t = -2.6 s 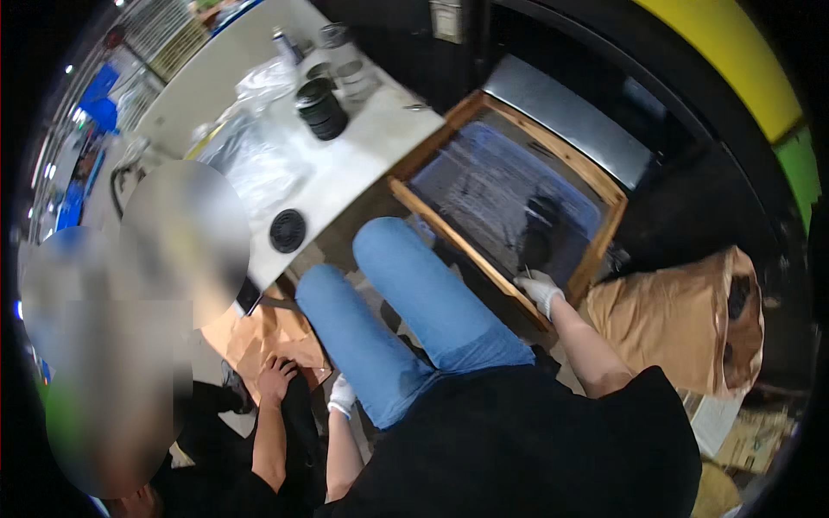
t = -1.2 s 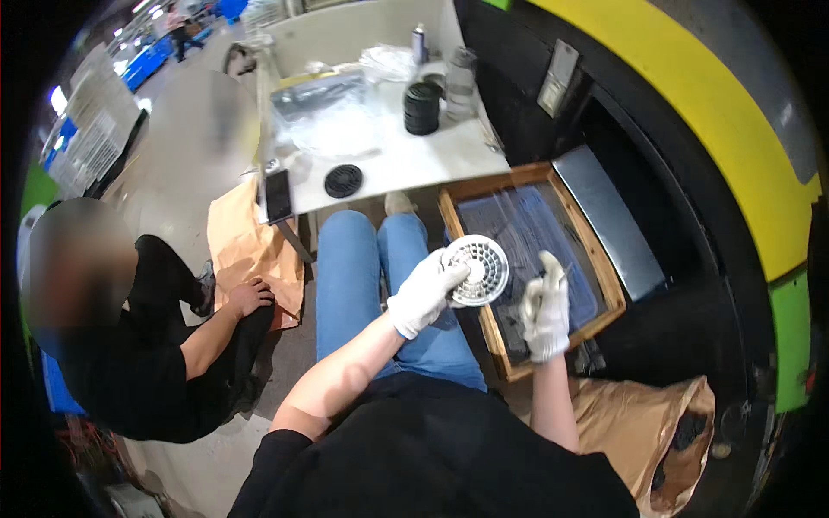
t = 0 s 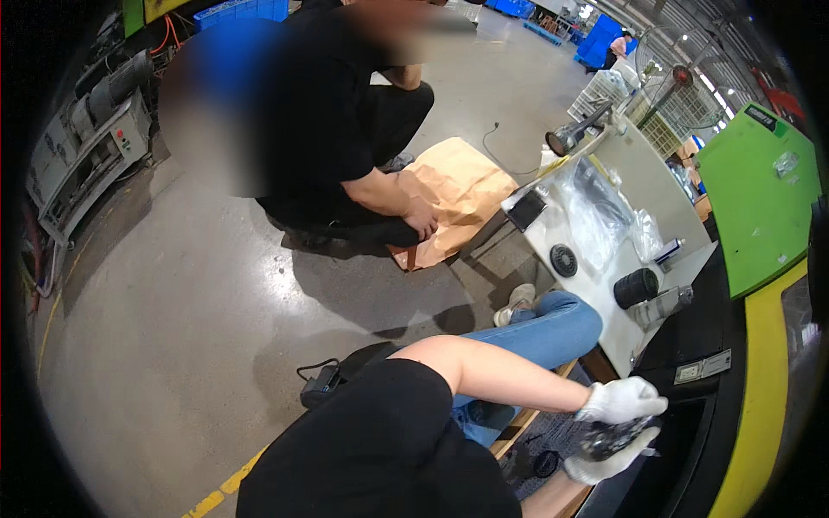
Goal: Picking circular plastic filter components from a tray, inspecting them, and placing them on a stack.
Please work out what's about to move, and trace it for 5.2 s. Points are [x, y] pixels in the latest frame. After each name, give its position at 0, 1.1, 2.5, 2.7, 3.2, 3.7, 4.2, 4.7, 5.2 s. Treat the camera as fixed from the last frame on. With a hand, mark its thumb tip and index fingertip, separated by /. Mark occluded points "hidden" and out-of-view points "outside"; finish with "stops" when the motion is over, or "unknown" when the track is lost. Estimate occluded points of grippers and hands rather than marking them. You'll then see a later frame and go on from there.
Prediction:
black round perforated filter disc: [611, 436] [597, 392] [558, 264] stops
black round perforated filter disc: hidden hidden [537, 467] [537, 467] [534, 469] [599, 378] [585, 366] [582, 358] [577, 362]
small metal trimming blade: [650, 452] hidden [538, 497] [548, 501] [577, 466] [613, 412] [595, 371] [609, 368] [594, 364]
left hand: [661, 402]/[640, 415] [633, 360]/[634, 369] [550, 278]/[568, 264] [547, 277]/[567, 265] [595, 342]/[613, 332] [587, 340]/[581, 364] [590, 362]/[595, 362] [596, 342]/[595, 349] [593, 349]/[590, 355]
right hand: [652, 428]/[641, 404] [609, 384]/[617, 368] [545, 496]/[539, 498] [551, 485]/[543, 489] [531, 465]/[543, 486] [601, 400]/[600, 398] [583, 366]/[578, 362] [616, 366]/[603, 369] [610, 363]/[609, 354]

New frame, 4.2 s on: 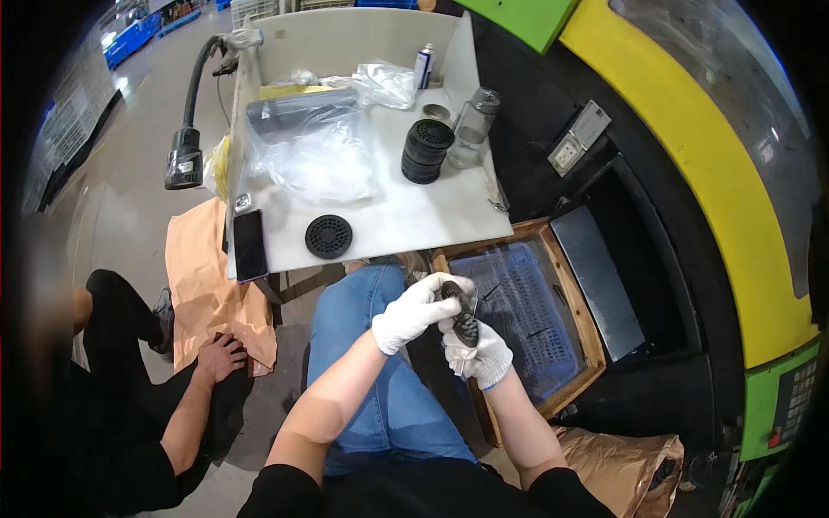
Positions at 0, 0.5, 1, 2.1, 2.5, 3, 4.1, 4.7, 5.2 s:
black round perforated filter disc: [460, 313] [448, 311] [448, 321] [453, 292] [456, 331] [468, 304] [466, 311] [353, 216] [341, 233]
small metal trimming blade: [474, 302] [486, 273] [467, 289] [488, 302] [496, 308] [505, 305] [511, 296] hidden hidden
left hand: [459, 306]/[466, 290] [444, 280]/[451, 281] [449, 289]/[453, 293] [430, 265]/[447, 261] [467, 283]/[480, 285] [465, 282]/[471, 275] [470, 281]/[476, 272] [360, 197]/[349, 202] [353, 256]/[343, 218]
right hand: [459, 312]/[449, 317] [489, 266]/[480, 277] [480, 270]/[470, 260] [485, 298]/[480, 298] [478, 296]/[462, 294] [480, 290]/[472, 293] [485, 291]/[484, 282] [501, 321]/[490, 338] [501, 367]/[497, 372]

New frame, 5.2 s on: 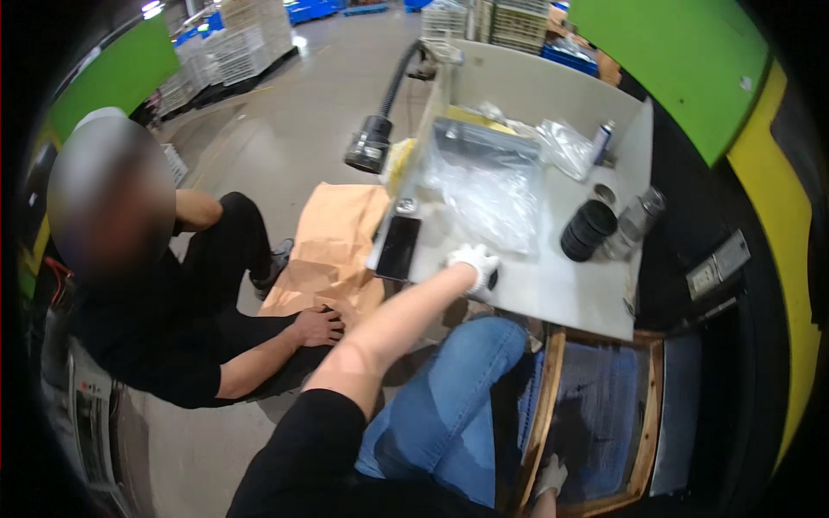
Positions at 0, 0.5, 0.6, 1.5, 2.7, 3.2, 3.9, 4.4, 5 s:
left hand: [488, 300]/[493, 261] [514, 323]/[517, 275] [530, 361]/[546, 318] [523, 444]/[535, 428] stops

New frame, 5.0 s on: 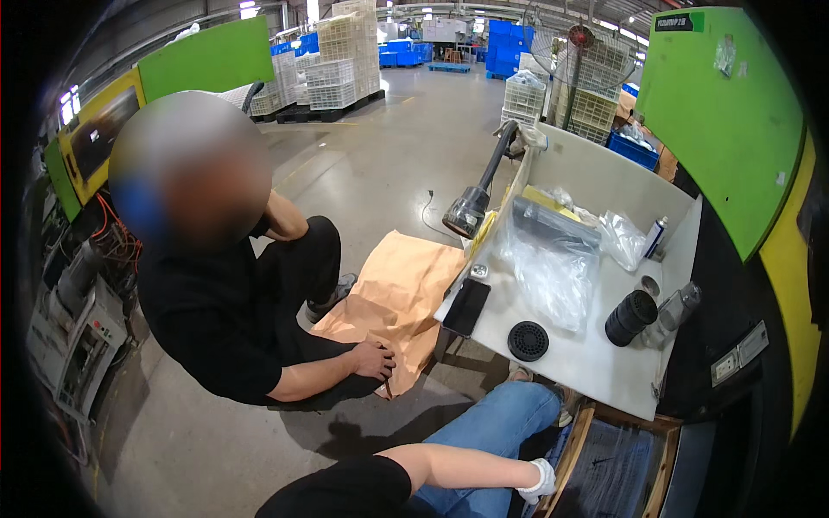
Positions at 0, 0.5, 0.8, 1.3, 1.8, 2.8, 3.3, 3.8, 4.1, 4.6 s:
small metal trimming blade: hidden hidden hidden hidden hidden hidden hidden hidden outside [593, 494]
left hand: [529, 501]/[542, 489] [530, 497]/[539, 485] [533, 498]/[540, 488] [532, 495]/[537, 491] [532, 492]/[536, 486] [544, 492]/[551, 490] [544, 491]/[554, 488] [566, 473]/[574, 471] [576, 442]/[589, 438] [580, 440]/[586, 438]

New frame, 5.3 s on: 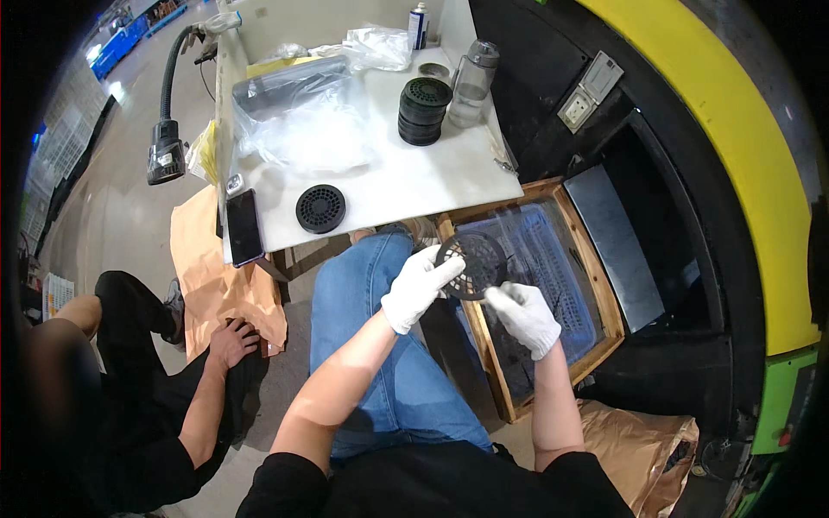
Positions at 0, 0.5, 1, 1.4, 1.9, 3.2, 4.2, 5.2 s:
black round perforated filter disc: [471, 265] [461, 268] [458, 271] [437, 234] [434, 233] [447, 240] [459, 296] [465, 278]
small metal trimming blade: [499, 293] [488, 299] [489, 280] [496, 272] [462, 278] [518, 282] [506, 260] [493, 272]
left hand: [461, 260]/[465, 258] [460, 258]/[465, 261] [460, 257]/[463, 251] [425, 231]/[430, 225] [427, 230]/[431, 230] [437, 239]/[439, 237] [474, 242]/[475, 260] [470, 254]/[468, 268]
right hand: [496, 285]/[492, 300] [499, 298]/[496, 291] [490, 272]/[488, 283] [497, 271]/[475, 278] [463, 290]/[464, 301] [522, 279]/[500, 291] [488, 249]/[479, 255] [474, 262]/[468, 269]

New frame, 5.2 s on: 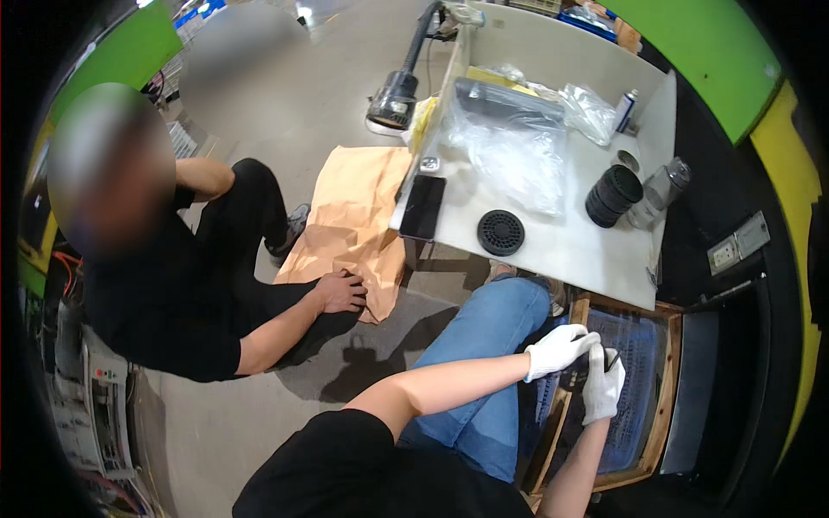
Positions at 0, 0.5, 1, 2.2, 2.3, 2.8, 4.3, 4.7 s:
black round perforated filter disc: [598, 356] [538, 252] [510, 237] stops
black round perforated filter disc: hidden hidden hidden [589, 363] [565, 388] [574, 360] [574, 347] [572, 349]
small metal trimming blade: [609, 361] [603, 378] hidden [628, 389] [604, 392] [615, 359] [615, 355] [605, 350]
left hand: [599, 338]/[588, 348] [556, 243]/[542, 245] [501, 263]/[520, 225] [585, 313]/[597, 353] [595, 361]/[597, 379] [587, 332]/[587, 336] [584, 318]/[586, 322] [582, 317]/[584, 322]
right hand: [601, 346]/[591, 349] [595, 373]/[593, 377] [587, 419]/[612, 422] [606, 384]/[606, 380] [593, 385]/[598, 374] [630, 352]/[624, 346] [631, 346]/[621, 346] [624, 340]/[621, 332]

